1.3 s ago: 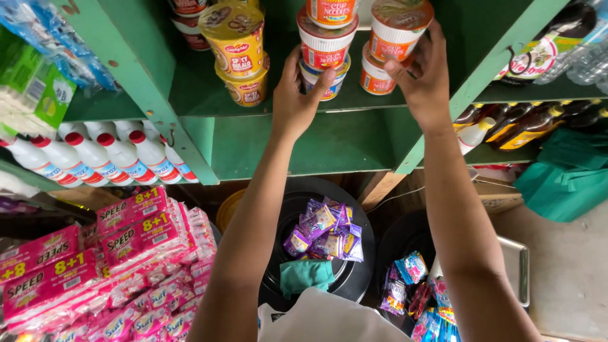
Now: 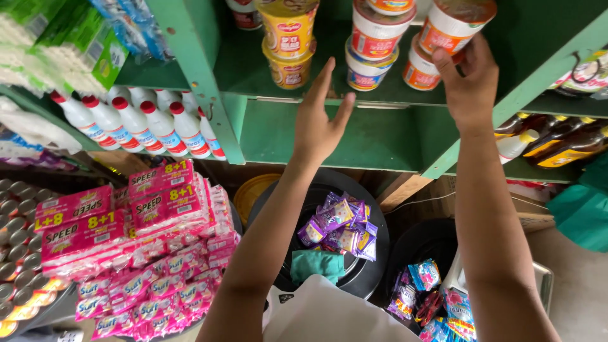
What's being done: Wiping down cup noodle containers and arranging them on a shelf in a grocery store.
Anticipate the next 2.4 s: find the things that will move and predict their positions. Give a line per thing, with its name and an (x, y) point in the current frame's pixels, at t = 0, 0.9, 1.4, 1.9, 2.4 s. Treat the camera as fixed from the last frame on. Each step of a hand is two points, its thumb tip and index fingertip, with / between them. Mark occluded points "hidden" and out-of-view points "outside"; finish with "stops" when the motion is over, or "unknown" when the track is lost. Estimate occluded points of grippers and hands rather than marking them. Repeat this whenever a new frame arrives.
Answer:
yellow spicy bulalo noodle cup: (288, 25) (292, 25) (400, 54) (293, 44) (299, 25)
orange and white noodle cup: (453, 25) (452, 36) (458, 35) (453, 40) (458, 28)
left hand: (354, 96)/(327, 59) (305, 49)/(267, 19) (396, 97)/(358, 39) (319, 69)/(262, 23) (316, 58)/(261, 20)

